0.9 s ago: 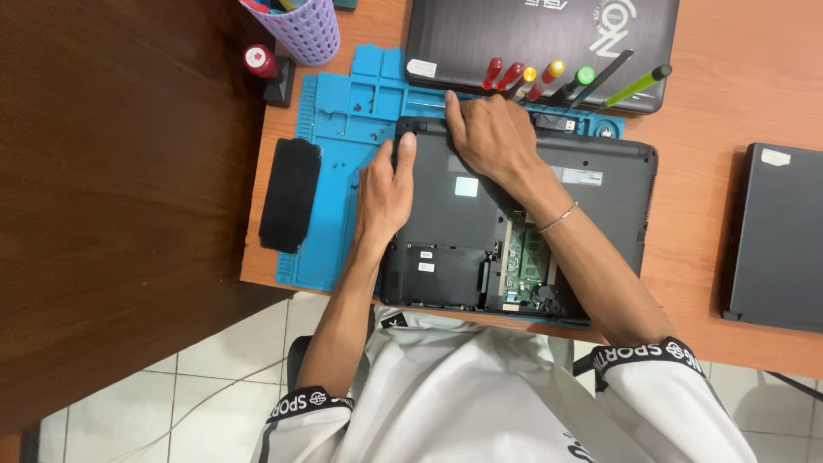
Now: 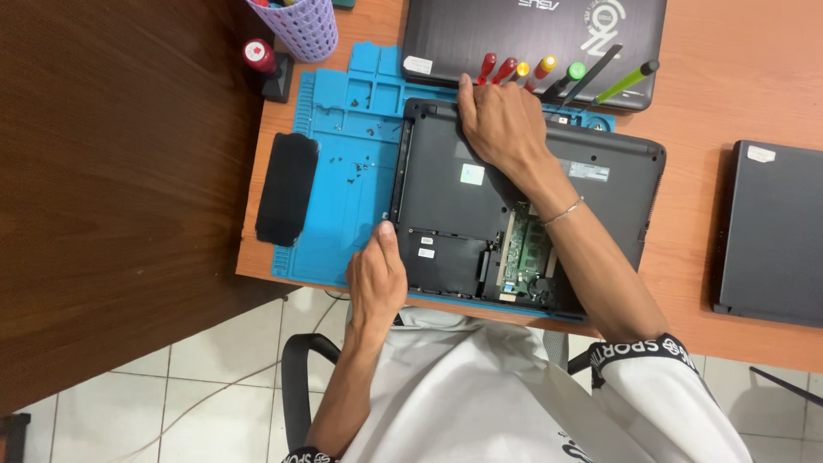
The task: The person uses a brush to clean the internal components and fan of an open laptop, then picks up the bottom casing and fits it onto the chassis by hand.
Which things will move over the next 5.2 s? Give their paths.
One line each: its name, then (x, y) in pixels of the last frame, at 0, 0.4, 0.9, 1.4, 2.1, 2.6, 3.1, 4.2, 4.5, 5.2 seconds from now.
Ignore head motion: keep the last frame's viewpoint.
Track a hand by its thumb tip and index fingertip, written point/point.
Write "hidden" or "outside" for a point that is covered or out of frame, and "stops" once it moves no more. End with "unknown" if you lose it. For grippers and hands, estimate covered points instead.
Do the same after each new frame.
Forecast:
black laptop bottom casing: (527, 212) (529, 214) (533, 214) (525, 228) (517, 225) (510, 225) (499, 223) (500, 217) (506, 219) (508, 229)
left hand: (387, 225)/(397, 249) (385, 220)/(397, 241) (392, 183)/(400, 198) (425, 93)/(416, 124) (480, 97)/(442, 128) (493, 99)/(449, 127) (513, 106)/(466, 134) (612, 139)/(563, 156) (639, 149)/(587, 164) (679, 171)/(627, 182)
right hand: (457, 72)/(475, 117) (457, 74)/(476, 120) (497, 87)/(514, 124) (486, 105)/(507, 136) (539, 97)/(556, 143) (576, 96)/(588, 140) (621, 111)/(620, 150) (656, 196)/(618, 189) (658, 199)/(620, 193) (652, 223)/(618, 213)

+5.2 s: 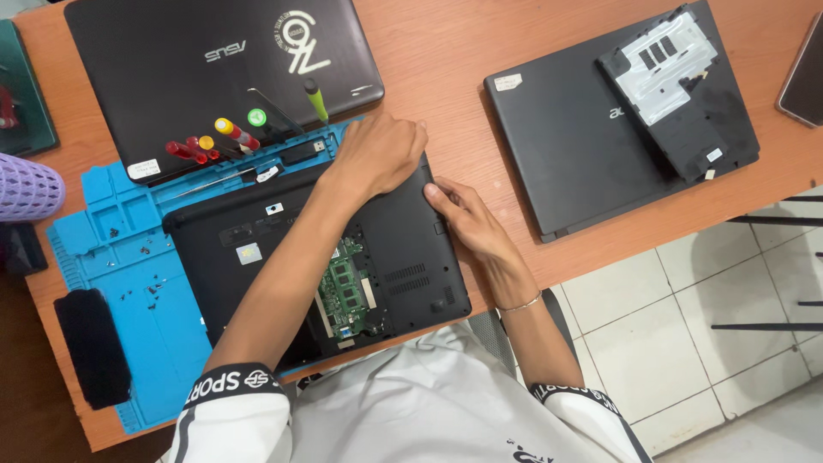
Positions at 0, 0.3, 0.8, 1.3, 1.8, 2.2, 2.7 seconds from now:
left hand: (419, 126)/(396, 158) (425, 125)/(399, 158) (433, 141)/(417, 158) (443, 167)/(412, 177) (441, 176)/(409, 190) (443, 187)/(415, 198) (451, 185)/(417, 200)
right hand: (424, 183)/(407, 187) (429, 210)/(415, 208) (433, 214)/(419, 212) (428, 225)/(415, 225) (428, 238)/(417, 239) (428, 258)/(418, 251) (437, 278)/(427, 272)

